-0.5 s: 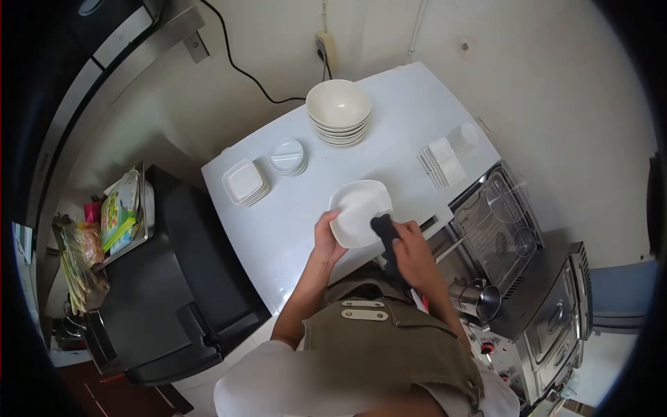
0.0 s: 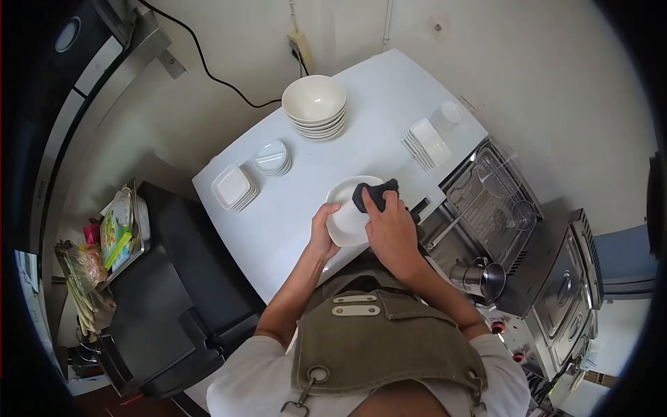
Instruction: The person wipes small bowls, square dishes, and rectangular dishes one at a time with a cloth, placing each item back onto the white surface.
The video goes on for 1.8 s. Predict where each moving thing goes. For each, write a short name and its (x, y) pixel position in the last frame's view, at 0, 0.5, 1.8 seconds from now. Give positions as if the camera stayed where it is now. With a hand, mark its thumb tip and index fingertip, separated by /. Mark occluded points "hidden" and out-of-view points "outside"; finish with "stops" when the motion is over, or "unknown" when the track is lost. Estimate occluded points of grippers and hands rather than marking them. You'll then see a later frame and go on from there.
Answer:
white rounded square dish: (354, 211) (357, 190) (378, 211)
left hand: (335, 204)/(353, 197) (335, 191)/(348, 166) (367, 183)/(384, 173)
right hand: (370, 223)/(371, 191) (373, 230)/(377, 201) (391, 190)/(392, 176)

